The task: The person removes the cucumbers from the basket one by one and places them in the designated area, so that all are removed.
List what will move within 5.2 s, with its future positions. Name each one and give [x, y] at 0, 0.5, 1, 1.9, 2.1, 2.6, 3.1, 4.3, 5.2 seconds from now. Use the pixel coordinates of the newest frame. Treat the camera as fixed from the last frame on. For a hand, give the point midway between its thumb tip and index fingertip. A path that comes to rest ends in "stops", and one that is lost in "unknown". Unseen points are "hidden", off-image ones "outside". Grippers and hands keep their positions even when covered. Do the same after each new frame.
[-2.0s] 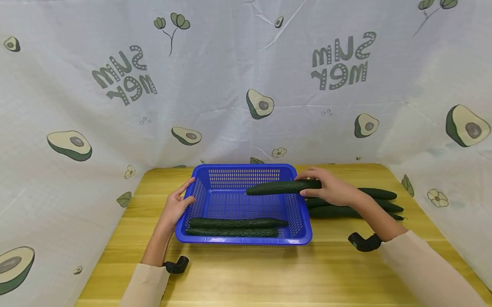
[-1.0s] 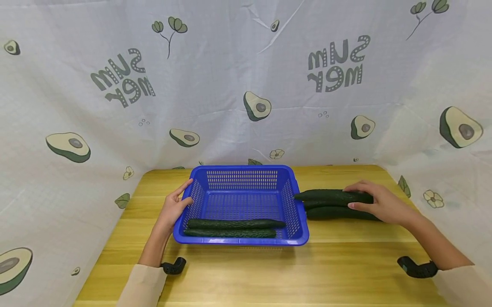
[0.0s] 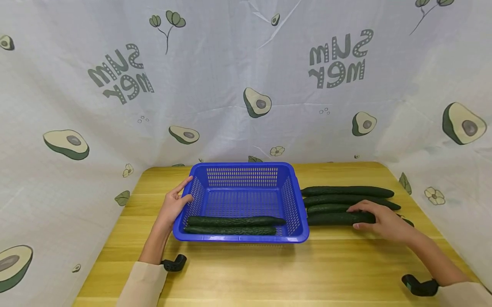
right hand: [361, 220] [361, 222] [361, 225] [333, 194] [319, 190] [292, 191] [265, 198] [249, 219] [251, 218]

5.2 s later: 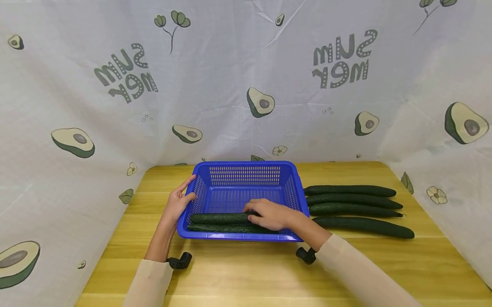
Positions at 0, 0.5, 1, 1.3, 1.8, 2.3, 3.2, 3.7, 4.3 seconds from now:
dark green cucumber: [238, 218] [238, 214] [239, 201] [241, 195] [265, 191] [292, 191] [342, 201] [359, 207] [359, 224]
right hand: [254, 217] [252, 215] [254, 202] [258, 195] [283, 191] [309, 192] [362, 201] [382, 209] [380, 227]

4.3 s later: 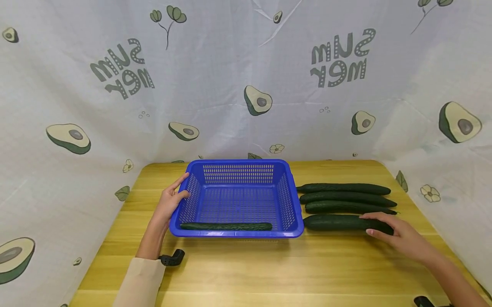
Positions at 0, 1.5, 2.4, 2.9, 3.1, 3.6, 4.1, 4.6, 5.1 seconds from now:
dark green cucumber: [354, 223] [357, 233] [360, 238] stops
right hand: [375, 226] [369, 232] [356, 220] [327, 202] [318, 199] [294, 197] [266, 203] [246, 211] [243, 225]

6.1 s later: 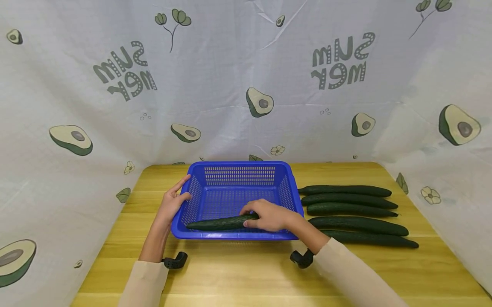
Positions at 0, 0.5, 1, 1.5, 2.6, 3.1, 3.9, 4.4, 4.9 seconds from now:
dark green cucumber: [232, 223] [238, 212] [259, 203] [287, 202] [336, 209] [353, 220] [354, 243] [351, 247] [352, 248]
right hand: [250, 222] [256, 213] [277, 204] [305, 205] [356, 213] [372, 221] [374, 246] [373, 250] [373, 252]

